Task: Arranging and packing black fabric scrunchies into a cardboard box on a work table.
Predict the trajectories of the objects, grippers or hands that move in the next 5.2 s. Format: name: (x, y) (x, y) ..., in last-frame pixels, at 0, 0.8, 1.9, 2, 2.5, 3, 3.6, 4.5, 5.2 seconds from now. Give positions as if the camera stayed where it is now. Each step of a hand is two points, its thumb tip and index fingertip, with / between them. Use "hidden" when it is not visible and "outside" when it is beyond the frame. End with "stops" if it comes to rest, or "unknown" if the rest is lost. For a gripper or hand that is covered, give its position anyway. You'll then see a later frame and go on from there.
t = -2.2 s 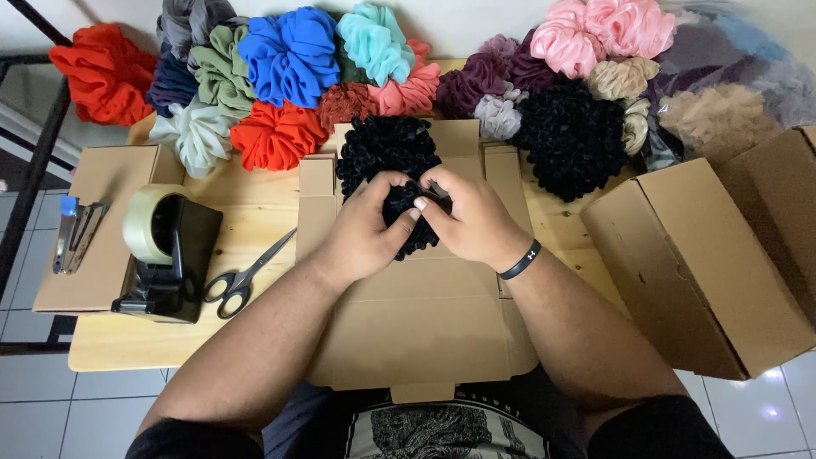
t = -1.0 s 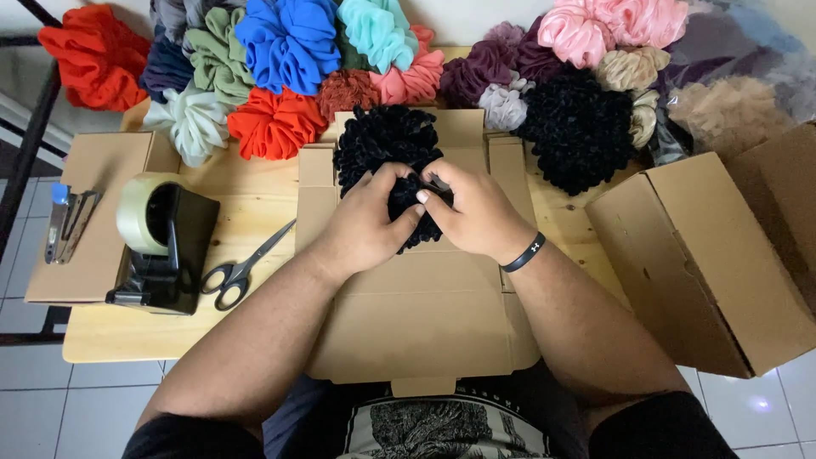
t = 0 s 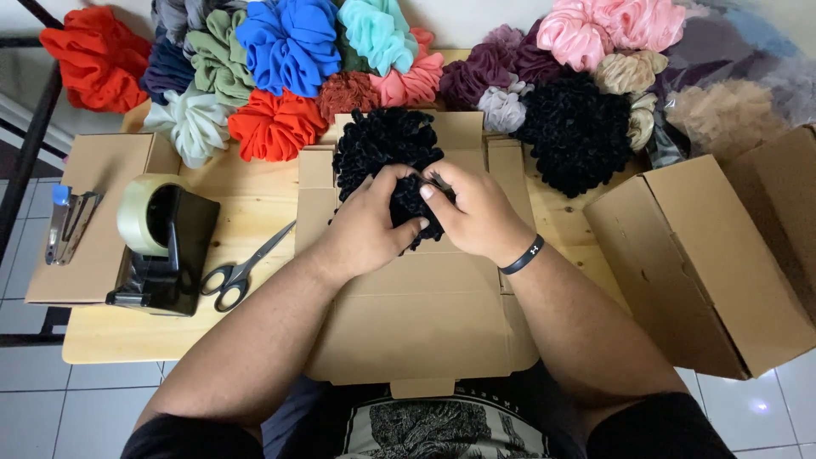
small black thread snips: (437, 185) (445, 183) (440, 214) (437, 225) (445, 181) (443, 198) (447, 177) (438, 196) (438, 200)
left hand: (421, 222)/(414, 169) (416, 207)/(414, 166) (397, 190)/(387, 159) (397, 191)/(387, 160) (401, 191)/(389, 168) (398, 191)/(398, 157) (398, 205)/(401, 144) stops
right hand: (428, 185)/(425, 185) (433, 178)/(421, 175) (420, 208)/(402, 216) (418, 221)/(399, 236) (441, 178)/(419, 174) (429, 195)/(405, 186) (443, 176)/(430, 164) (415, 195)/(406, 177) (416, 192)/(407, 189)

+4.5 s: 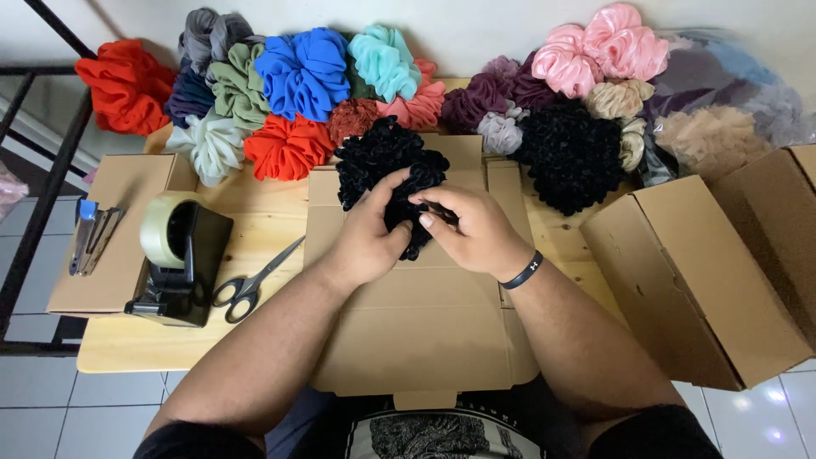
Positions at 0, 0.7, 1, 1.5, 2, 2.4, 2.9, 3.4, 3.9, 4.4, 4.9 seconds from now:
small black thread snips: (440, 212) (440, 215) (443, 204) (443, 213) (447, 214) (452, 204) (447, 214) (454, 207) (450, 210) (447, 213) (456, 198)
left hand: (409, 223)/(412, 164) (407, 223)/(408, 163) (404, 219)/(407, 163) (403, 202)/(404, 184) (409, 209)/(413, 193) (407, 216)/(411, 204) (399, 202)/(414, 190) (415, 219)/(401, 209) (415, 223)/(409, 204) stops
right hand: (419, 211)/(410, 194) (420, 208)/(411, 205) (427, 204)/(420, 183) (425, 210)/(416, 199) (430, 201)/(421, 214) (436, 193)/(423, 184) (427, 209)/(414, 204) (437, 198)/(420, 192) (432, 200)/(417, 194) (427, 203)/(414, 205) (442, 189)/(428, 170)

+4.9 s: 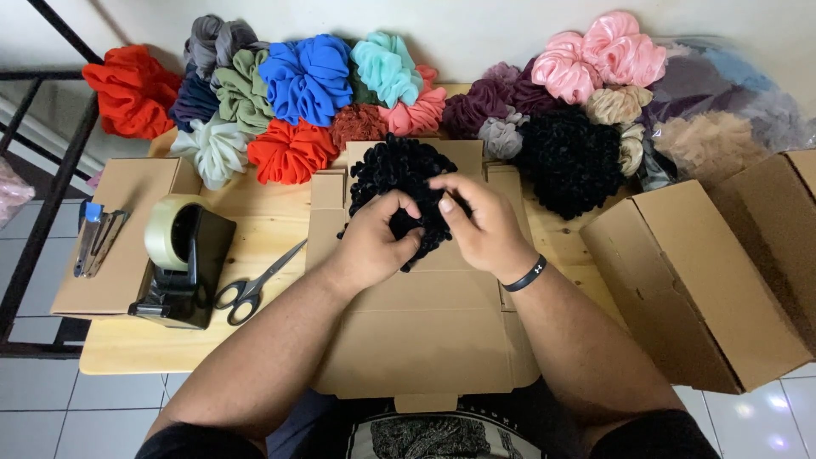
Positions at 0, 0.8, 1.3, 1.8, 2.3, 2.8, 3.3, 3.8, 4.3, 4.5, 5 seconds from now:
left hand: (417, 231)/(414, 213) (420, 230)/(420, 191) (419, 231)/(421, 199) (424, 243)/(431, 216) (425, 244)/(402, 178) (428, 235)/(435, 194) (419, 234)/(426, 205) stops
right hand: (443, 193)/(430, 174) (432, 204)/(418, 196) (434, 202)/(420, 196) (437, 199)/(423, 180) (430, 204)/(420, 192) (443, 204)/(428, 187) (436, 196)/(423, 186) (446, 191)/(432, 187) (441, 191)/(427, 182) (439, 192)/(426, 180) (433, 206)/(429, 193)

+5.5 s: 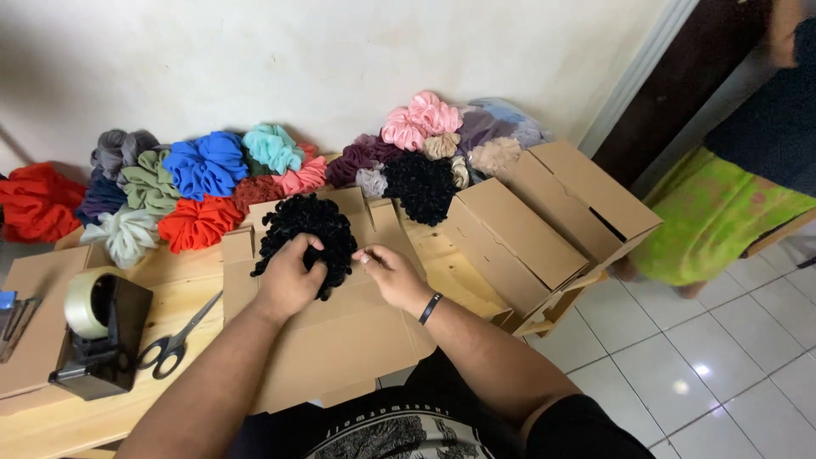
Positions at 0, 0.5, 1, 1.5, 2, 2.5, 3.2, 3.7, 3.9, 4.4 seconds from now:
black ruffled scrunchie: (306, 237) (306, 217) (300, 215) (295, 215) (299, 215) (298, 219) (297, 212) (291, 209) (288, 219) (289, 211)
small black thread snips: (375, 259) (356, 211) (333, 230) (341, 221) (335, 232) (339, 232) (335, 211) stops
left hand: (320, 261)/(319, 245) (313, 225)/(299, 226) (315, 244)/(297, 211) (312, 244)/(313, 213) (308, 227)/(293, 227) (316, 243)/(310, 214) (318, 254)/(306, 233) (314, 239)/(320, 235) (317, 237)/(305, 251) (309, 237)/(317, 214)
right hand: (362, 254)/(354, 253) (343, 207)/(334, 204) (318, 228)/(310, 221) (332, 220)/(323, 210) (322, 224)/(309, 229) (326, 232)/(316, 225) (330, 208)/(311, 194) (334, 214)/(319, 223) (332, 219)/(319, 208) (333, 219)/(316, 207)

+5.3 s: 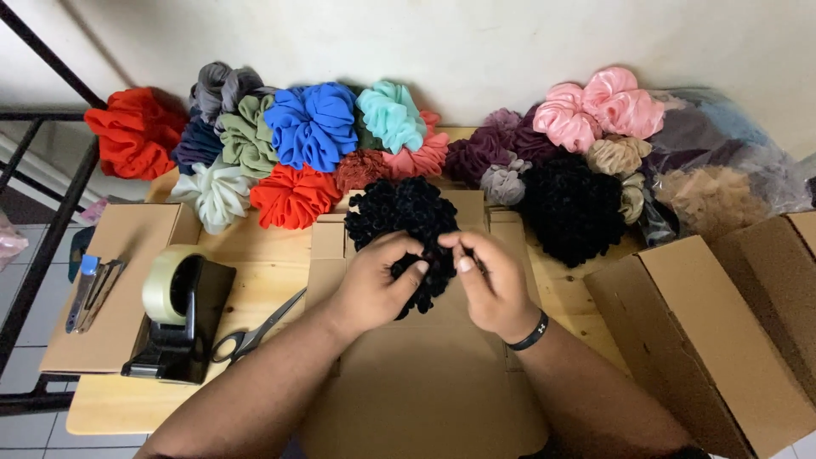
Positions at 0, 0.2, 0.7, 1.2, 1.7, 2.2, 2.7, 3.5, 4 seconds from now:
black ruffled scrunchie: (405, 233) (410, 237) (409, 237) (412, 236) (408, 234) (414, 240) (418, 237) (415, 238) (419, 246)
small black thread snips: (471, 258) (461, 262) (463, 267) (455, 264) (461, 266) (451, 278) (459, 268) (461, 264) (475, 250)
left hand: (423, 260)/(426, 253) (429, 270)/(409, 272) (408, 261)/(420, 229) (408, 270)/(413, 239) (402, 262)/(417, 247) (410, 258)/(403, 224) (413, 266)/(418, 269) (400, 265)/(427, 242) (422, 266)/(408, 261)
right hand: (464, 252)/(441, 238) (451, 253)/(432, 235) (451, 257)/(431, 247) (439, 256)/(423, 233) (450, 258)/(429, 246) (438, 265)/(419, 264) (445, 254)/(428, 255) (451, 253)/(433, 243) (469, 247)/(451, 229)

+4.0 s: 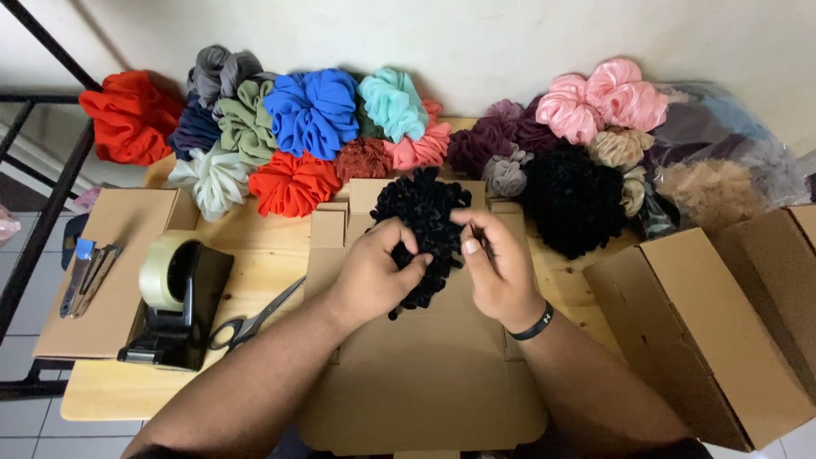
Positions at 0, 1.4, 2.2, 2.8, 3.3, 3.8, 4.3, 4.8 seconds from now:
black ruffled scrunchie: (422, 233) (409, 218) (410, 227) (416, 229) (443, 359) (439, 394) (408, 401) (395, 373)
small black thread snips: (479, 238) (457, 257) (467, 255) (465, 262) (469, 307) (473, 354) (477, 405) (472, 420)
left hand: (425, 254)/(410, 249) (405, 261)/(434, 206) (423, 266)/(404, 247) (419, 271)/(427, 214) (403, 372)/(412, 334) (441, 424)/(431, 352) (420, 444)/(392, 357) (414, 406)/(409, 348)
right hand: (473, 235)/(455, 217) (443, 255)/(429, 229) (456, 245)/(437, 233) (451, 255)/(431, 238) (481, 339)/(478, 271) (478, 367)/(488, 331) (463, 393)/(448, 378) (474, 425)/(442, 386)

